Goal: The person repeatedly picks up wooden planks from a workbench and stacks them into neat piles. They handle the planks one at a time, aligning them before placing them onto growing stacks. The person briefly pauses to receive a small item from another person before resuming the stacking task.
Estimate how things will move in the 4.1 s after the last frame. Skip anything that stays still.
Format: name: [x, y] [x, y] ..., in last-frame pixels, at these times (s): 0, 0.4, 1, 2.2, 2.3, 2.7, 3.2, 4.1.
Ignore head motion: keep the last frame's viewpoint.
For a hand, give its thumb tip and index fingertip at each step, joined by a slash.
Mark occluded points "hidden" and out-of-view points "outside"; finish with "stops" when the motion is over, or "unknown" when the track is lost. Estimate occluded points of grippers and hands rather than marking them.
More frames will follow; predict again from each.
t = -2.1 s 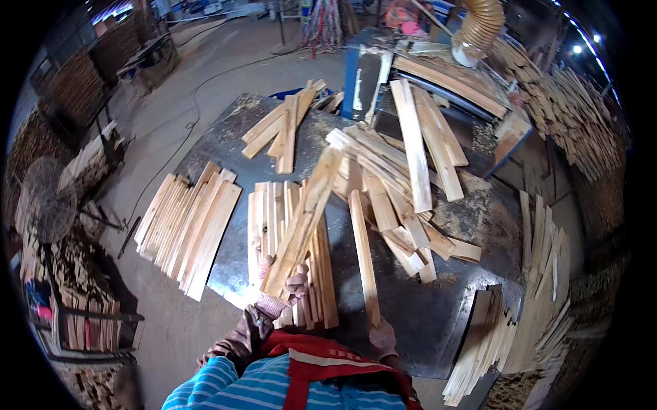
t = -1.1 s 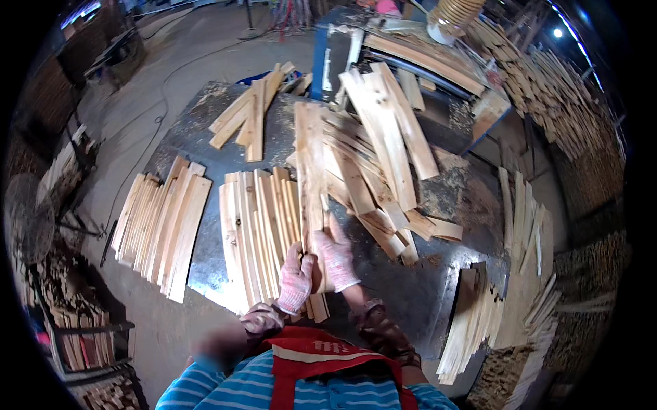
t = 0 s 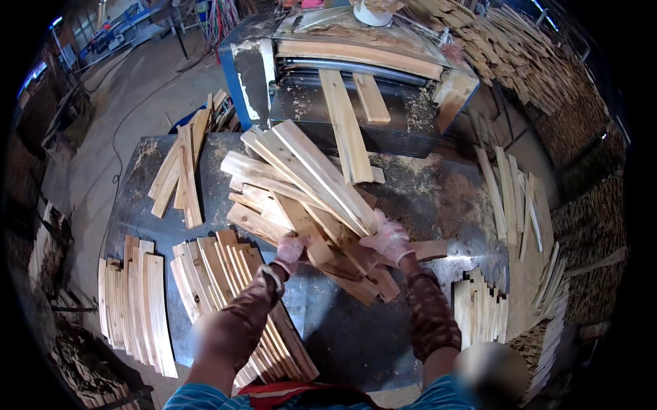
wooden plank with dark split streak: [345, 125] [345, 125] [345, 125] [345, 125] [345, 125] [345, 125] [345, 125] [268, 215]
tan wooden plank: [303, 228] [262, 206] [269, 290] [281, 307] [283, 307] [283, 307] hidden hidden
pale wooden plank: [326, 176] [375, 262] [367, 256] [292, 307] [292, 307] [292, 307] hidden hidden
wooden plank with dark knot: hidden hidden [310, 263] [310, 263] [310, 263] [320, 226] [297, 306] [302, 316]
knotty pale wooden plank: hidden hidden [370, 165] [370, 165] [370, 165] [370, 165] [370, 165] [313, 195]
left hand: [308, 234]/[310, 232] [255, 202]/[267, 197] [290, 331]/[293, 329] [309, 311]/[307, 297] [315, 307]/[313, 292] [312, 309]/[310, 297] [284, 275]/[286, 284] [271, 280]/[274, 276]
right hand: [364, 241]/[379, 211] [379, 288]/[388, 281] [357, 290]/[384, 271] [308, 333]/[310, 312] [314, 300]/[318, 282] [321, 266]/[324, 246] [307, 339]/[313, 329] [343, 256]/[364, 228]

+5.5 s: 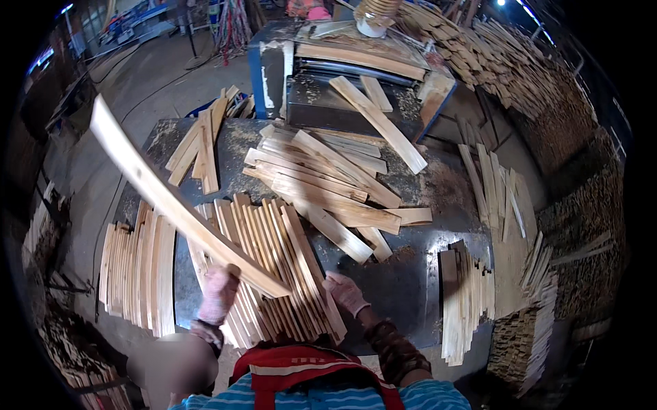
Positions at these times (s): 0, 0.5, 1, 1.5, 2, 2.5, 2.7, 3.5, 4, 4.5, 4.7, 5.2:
wooden plank with dark split streak: [174, 210] [180, 169] [315, 191] [312, 200] [290, 200] [319, 202] [334, 225] [373, 222] [389, 213] [392, 232] [338, 214] [350, 238]
knotty pale wooden plank: [313, 272] [320, 257] [320, 257] [320, 257] [320, 257] hidden hidden hidden hidden hidden hidden hidden
left hand: [218, 263]/[232, 249] [165, 169]/[173, 168] [308, 209]/[313, 212] [311, 238]/[315, 233] [296, 258]/[297, 244] [320, 292]/[311, 250] [323, 288]/[307, 251] [355, 259]/[379, 266] [368, 253]/[394, 262] [382, 262]/[403, 275] [349, 271]/[363, 278] [229, 301]/[234, 303]
right hand: [330, 283]/[329, 273] [367, 208]/[377, 194] [379, 201]/[388, 190] [364, 225]/[371, 209] [354, 260]/[353, 254] [306, 252]/[313, 235] [335, 254]/[329, 243] [411, 252]/[400, 243] [411, 245]/[410, 231] [406, 231]/[404, 208] [384, 237]/[387, 225] [354, 231]/[339, 234]

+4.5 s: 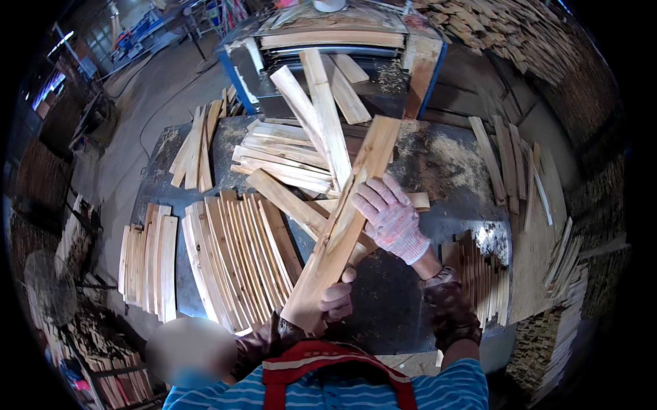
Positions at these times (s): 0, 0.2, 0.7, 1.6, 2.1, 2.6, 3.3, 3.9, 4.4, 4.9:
wooden plank with dark split streak: [341, 225] [296, 206] [321, 229] [438, 245] [423, 285] [424, 272] [415, 250] [438, 200] stops
light wooden plank: [298, 210] [298, 210] [298, 210] [298, 210] [305, 217] [275, 196] [275, 164] [319, 267] [316, 250] [287, 252]
orange-tinted wooden plank: hidden hidden hidden hidden hidden hidden hidden hidden [327, 250] [339, 264]
left hand: [327, 260]/[351, 276] [307, 266]/[321, 274] [214, 290]/[219, 291] [295, 246]/[302, 250] [315, 224]/[321, 230] [270, 196]/[278, 200] [262, 163]/[275, 168] [313, 297]/[314, 293] [312, 275]/[320, 272] [295, 286]/[304, 282]
right hand: [368, 224]/[359, 197] [345, 230]/[352, 216] [319, 223]/[304, 226] [427, 275]/[434, 279] [366, 316]/[368, 315] [410, 318]/[428, 314] [394, 283]/[415, 282] [350, 264]/[358, 254] [350, 284]/[339, 278] [364, 287]/[338, 286]

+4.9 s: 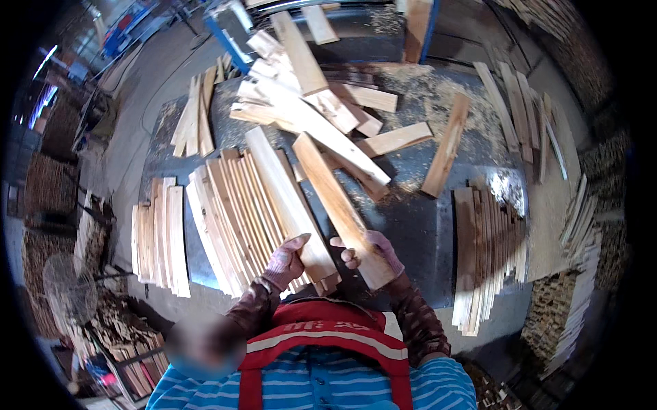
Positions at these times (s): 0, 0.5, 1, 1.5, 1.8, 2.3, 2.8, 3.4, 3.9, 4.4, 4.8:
light wooden plank: [291, 203] [274, 199] [279, 197] [283, 189] [292, 199] hidden hidden hidden hidden hidden hidden
orange-tinted wooden plank: [344, 210] [310, 199] [292, 186] [295, 193] [300, 200] hidden hidden hidden hidden hidden hidden
whitish wooden plank with knots: [323, 131] [323, 131] [323, 131] [323, 131] [323, 131] [316, 171] [304, 149] [261, 190] [269, 193] [270, 211] [259, 206]
tan wooden plank: [378, 146] [378, 146] [378, 146] [378, 146] [378, 146] [378, 146] [378, 146] [381, 147] [380, 157] [383, 157] [404, 178]
left hand: [301, 239]/[311, 235] [291, 239]/[299, 235] [294, 237]/[302, 235] [303, 242]/[308, 246] [300, 207]/[304, 207] [305, 196]/[316, 201] [303, 154]/[317, 155] [243, 214]/[265, 217] [242, 205]/[274, 219] [264, 223]/[276, 230] [262, 229]/[261, 230]
right hand: [373, 233]/[345, 235] [341, 225]/[316, 227] [314, 228]/[310, 229] [303, 249]/[321, 226] [313, 231]/[326, 209] [326, 219]/[341, 208] [341, 165]/[335, 168] [342, 161]/[350, 154] [384, 158]/[378, 161] [341, 174]/[347, 172] [401, 199]/[397, 193]

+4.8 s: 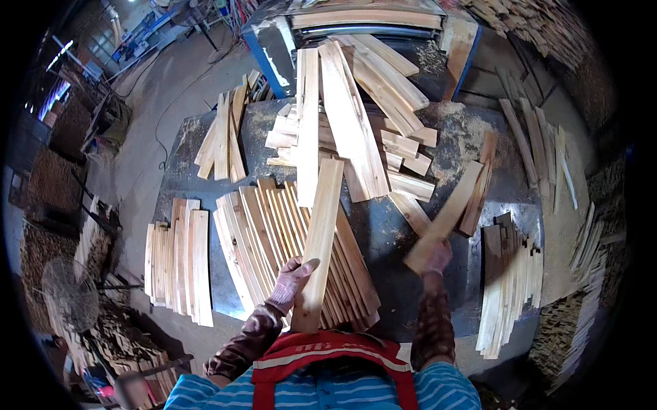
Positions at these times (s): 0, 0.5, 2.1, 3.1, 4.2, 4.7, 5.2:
whitish wooden plank with knots: [318, 244] [263, 240] [236, 229] [242, 253] [268, 258] hidden hidden
tan wooden plank: [445, 217] [358, 259] [365, 255] hidden hidden hidden hidden
long wide pale wooden plank: [354, 128] [354, 128] [354, 128] [395, 180] [391, 218] [432, 235] [471, 223]
left hand: [312, 265]/[309, 265] [269, 260]/[288, 248] [248, 275]/[253, 270] [238, 256]/[240, 258] [273, 263]/[271, 259] [279, 260]/[259, 254] [391, 257]/[391, 241]
right hand: [441, 238]/[436, 232] [388, 296]/[390, 294] [382, 227]/[389, 215] [409, 242]/[407, 240] [402, 271]/[410, 256] [429, 279]/[422, 268] [452, 258]/[444, 247]

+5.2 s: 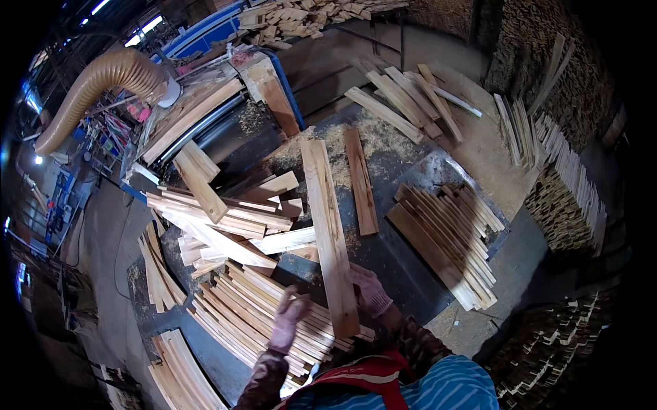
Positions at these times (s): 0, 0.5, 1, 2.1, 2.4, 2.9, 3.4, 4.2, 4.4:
wooden plank with dark split streak: [360, 180] [360, 173] [352, 188] [244, 331] [255, 322] [222, 325] [245, 311] [237, 345] [228, 356]
long wide pale wooden plank: [331, 238] [307, 233] [273, 227] [169, 351] [163, 361] [212, 304] [406, 273] [417, 264] [417, 264]
left hand: [298, 302]/[295, 289] [314, 267]/[330, 261] [285, 280]/[307, 279] [221, 359]/[222, 359] [212, 366]/[215, 369] [258, 340]/[270, 337] [294, 330]/[266, 323] [226, 356]/[235, 335] [216, 369]/[226, 346]
right hand: [350, 270]/[340, 265] [353, 229]/[369, 208] [359, 228]/[363, 215] [294, 344]/[281, 342] [310, 345]/[310, 348] [264, 322]/[268, 292] [420, 287]/[423, 269] [320, 296]/[321, 287] [319, 297]/[324, 293]

